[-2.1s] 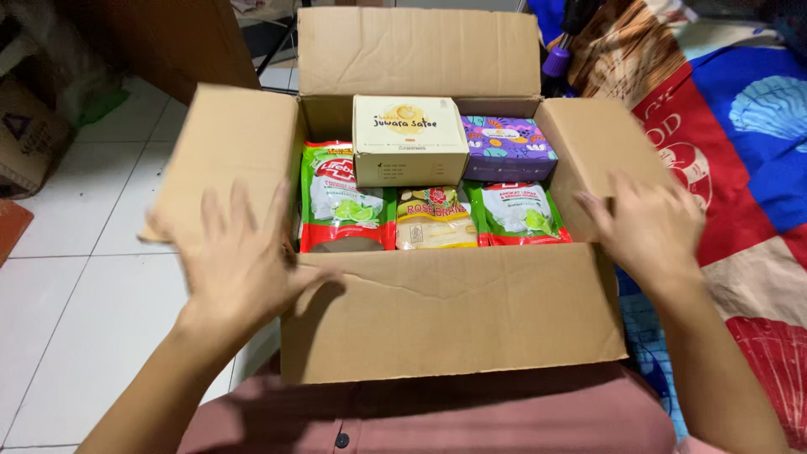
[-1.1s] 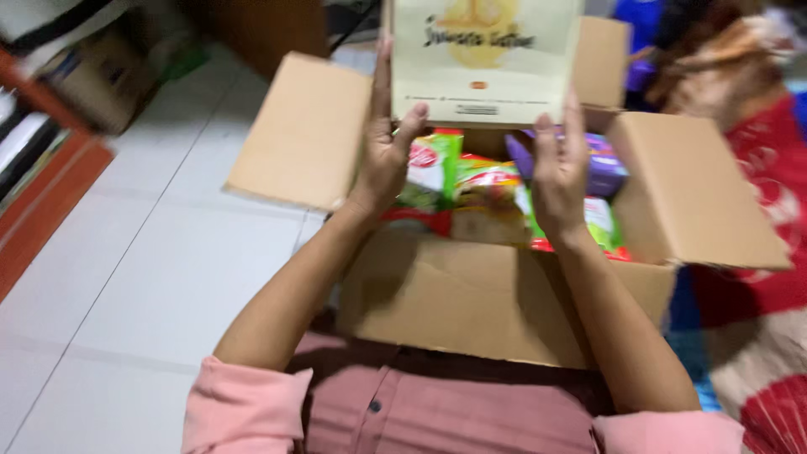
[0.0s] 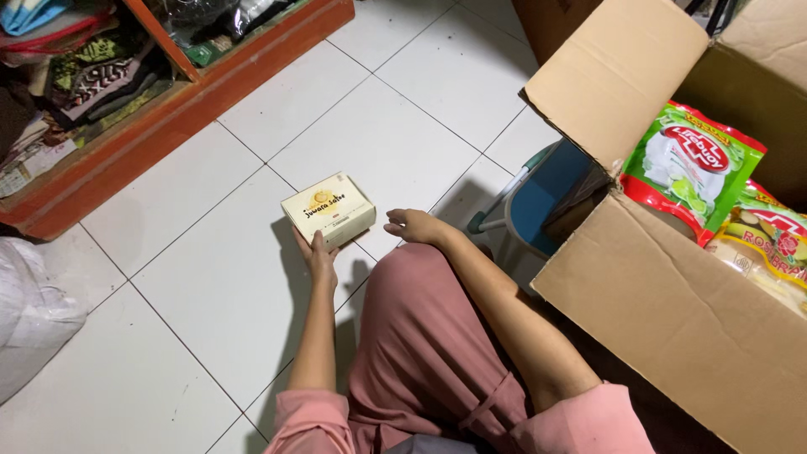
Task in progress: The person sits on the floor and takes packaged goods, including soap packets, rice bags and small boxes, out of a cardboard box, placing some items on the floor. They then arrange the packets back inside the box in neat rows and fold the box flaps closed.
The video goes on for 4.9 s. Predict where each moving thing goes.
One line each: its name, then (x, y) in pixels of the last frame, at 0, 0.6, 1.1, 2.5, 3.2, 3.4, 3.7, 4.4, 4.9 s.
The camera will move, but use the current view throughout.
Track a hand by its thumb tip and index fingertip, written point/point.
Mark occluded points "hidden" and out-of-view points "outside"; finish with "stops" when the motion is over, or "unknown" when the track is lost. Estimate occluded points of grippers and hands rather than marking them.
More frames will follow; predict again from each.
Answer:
cream Juwara Satoe box: (328, 212) (351, 227) (351, 227) (351, 227) (334, 218) (344, 211) (353, 212) stops
purple patterned pack: outside outside outside (283, 211) (283, 258) (293, 257) (303, 253) stops
left hand: (319, 233)/(297, 228) (415, 153)/(382, 118) outside (268, 244)/(238, 228) (263, 270)/(244, 266) (276, 267)/(249, 268) (401, 181)/(370, 143) (693, 183)/(674, 118) (690, 152)/(679, 143)
right hand: (388, 228)/(391, 215) (480, 220)/(482, 177) outside (342, 219)/(325, 183) (354, 242)/(342, 214) (349, 241)/(334, 213) (415, 192)/(408, 150) (739, 159)/(759, 187) (751, 155)/(763, 173)

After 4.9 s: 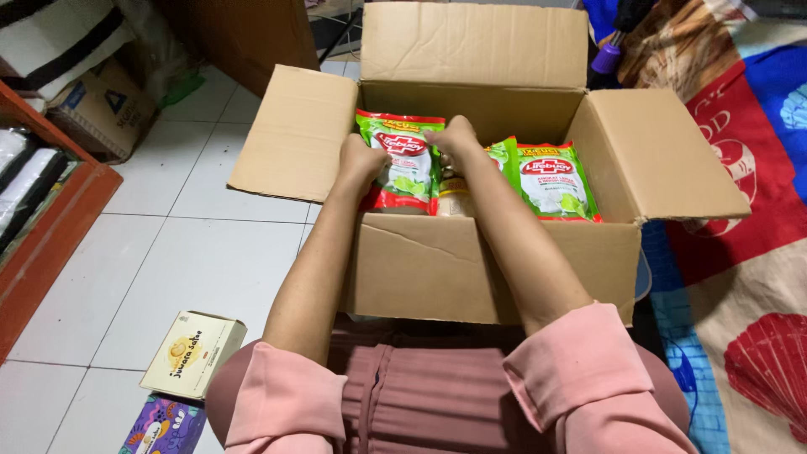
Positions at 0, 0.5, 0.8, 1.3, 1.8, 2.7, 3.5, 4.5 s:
green Lifebuoy pouch: (401, 161) (376, 131) (203, 218) outside outside hidden hidden hidden
green Lifebuoy pouch: (501, 159) (501, 159) (501, 159) (501, 159) (501, 159) (501, 159) (507, 170) (486, 113)
small yellow Rose Brand packet: (454, 192) (454, 192) (454, 192) (454, 192) (454, 192) (454, 192) (469, 183) (473, 174)
left hand: (384, 155)/(378, 152) (352, 138)/(342, 116) (157, 222)/(121, 195) outside outside (415, 184)/(405, 155) (463, 189)/(439, 172) (468, 182)/(429, 127)
right hand: (422, 136)/(439, 142) (421, 95)/(425, 75) (266, 149)/(273, 126) (68, 451)/(70, 434) outside (448, 108)/(458, 105) (497, 143)/(503, 145) (528, 82)/(528, 87)

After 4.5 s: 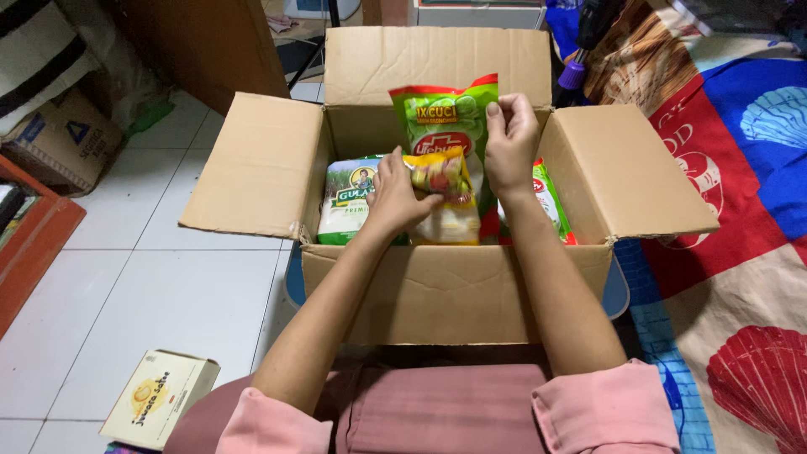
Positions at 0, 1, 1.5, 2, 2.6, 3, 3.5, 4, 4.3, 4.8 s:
green Lifebuoy pouch: (449, 136) (519, 219) (218, 274) (132, 387) outside outside outside outside stops
green and white Gulaku sugar bag: (349, 199) (349, 199) (349, 199) (349, 199) (349, 199) (349, 199) (349, 199) (349, 199) (349, 199) (376, 194)
small yellow Rose Brand packet: (443, 195) (429, 214) stops
left hand: (438, 204)/(395, 149) (452, 272)/(391, 200) (279, 337)/(236, 316) (176, 411)/(160, 399) outside outside (118, 449)/outside (25, 434)/(32, 406) (269, 276)/(233, 239) (364, 193)/(348, 180)
right hand: (490, 103)/(490, 108) (608, 183)/(576, 162) (283, 369)/(256, 303) (186, 432)/(174, 393) outside/(85, 433) (150, 429)/(147, 424) (142, 428)/(136, 422) (84, 434)/(34, 408) (219, 289)/(202, 257) (407, 170)/(424, 179)

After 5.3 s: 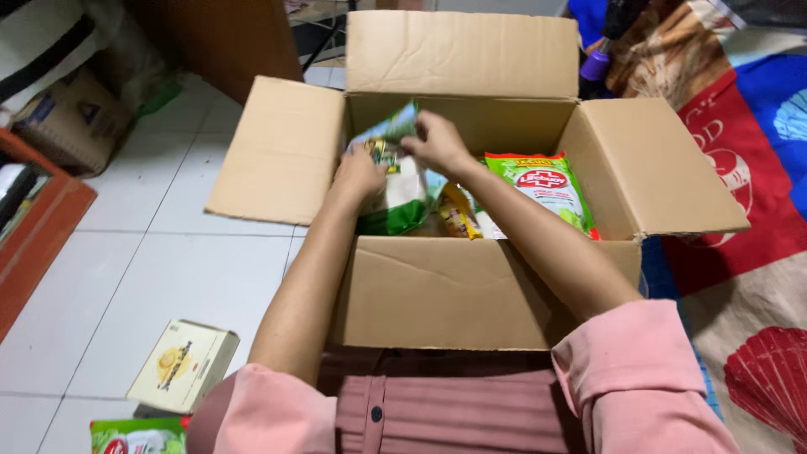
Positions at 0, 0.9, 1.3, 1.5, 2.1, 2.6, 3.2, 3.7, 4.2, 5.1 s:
green Lifebuoy pouch: (545, 193) (545, 193) (545, 193) (545, 193) (545, 193) (545, 193) (521, 208) (537, 149) (341, 172) (60, 444)
green and white Gulaku sugar bag: (391, 170) (4, 378) (123, 419) (136, 408) (132, 403) (126, 413) stops
left hand: (385, 167)/(353, 145) (7, 407)/outside (107, 433)/(103, 435) (129, 413)/(106, 422) (149, 389)/(92, 422) (329, 228)/(312, 187) (511, 216)/(494, 218) (526, 156)/(473, 132) (369, 223)/(335, 181) (68, 449)/(65, 444)
right hand: (404, 142)/(410, 133) (48, 327)/(43, 276) (158, 380)/(122, 363) (179, 388)/(151, 380) (131, 401)/(115, 387) (340, 221)/(308, 195) (516, 193)/(547, 189) (552, 133)/(552, 132) (383, 195)/(397, 180) (123, 408)/(100, 390)

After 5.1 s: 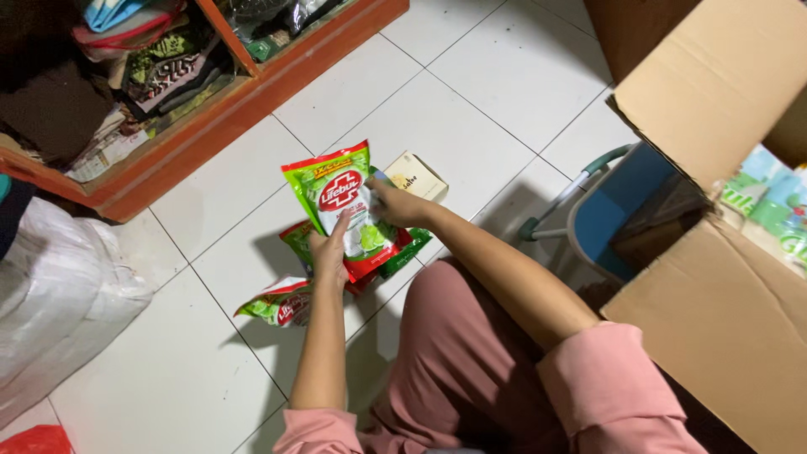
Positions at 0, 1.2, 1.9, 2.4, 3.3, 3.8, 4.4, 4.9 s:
green Lifebuoy pouch: (344, 208) (318, 225) stops
green Rose Brand premium sugar bag: outside outside outside outside outside outside outside (430, 172)
left hand: (347, 216)/(340, 208) (500, 166)/(503, 129) outside outside outside outside outside (425, 191)/(409, 161)
right hand: (378, 211)/(370, 184) (488, 168)/(499, 117) outside outside outside outside outside (475, 164)/(503, 108)

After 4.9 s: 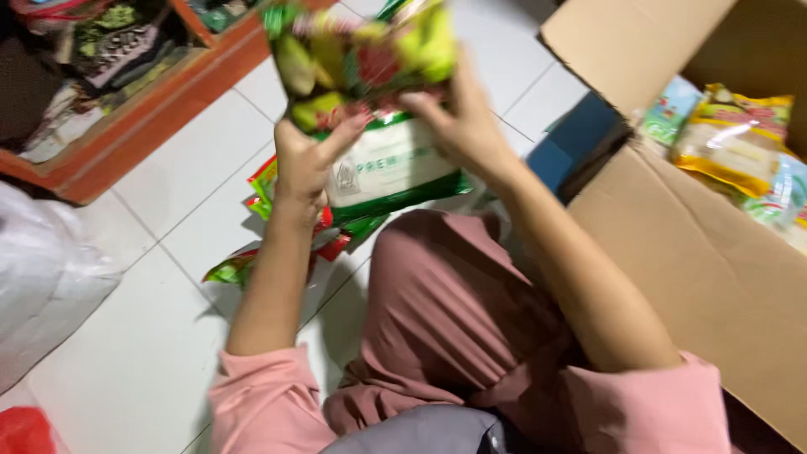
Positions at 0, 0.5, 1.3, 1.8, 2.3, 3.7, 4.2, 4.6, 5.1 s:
green Rose Brand premium sugar bag: (372, 113) (299, 199) (271, 208) stops
small yellow Rose Brand packet: (734, 139) (734, 139) (734, 139) (727, 141) (751, 121) (297, 203) (222, 250) (209, 269) hidden
left hand: (362, 123)/(346, 96) (288, 201)/(278, 194) (538, 110)/(529, 29) (704, 137)/(697, 101) (724, 135)/(707, 110) (303, 222)/(285, 206) (225, 258)/(190, 255) (219, 261)/(176, 266) (426, 156)/(394, 101)
right hand: (409, 96)/(429, 40) (383, 177)/(383, 147) (512, 112)/(525, 58) outside (759, 128)/(780, 109) (331, 202)/(324, 171) (338, 210)/(337, 194) (341, 206)/(341, 192) (446, 190)/(448, 139)

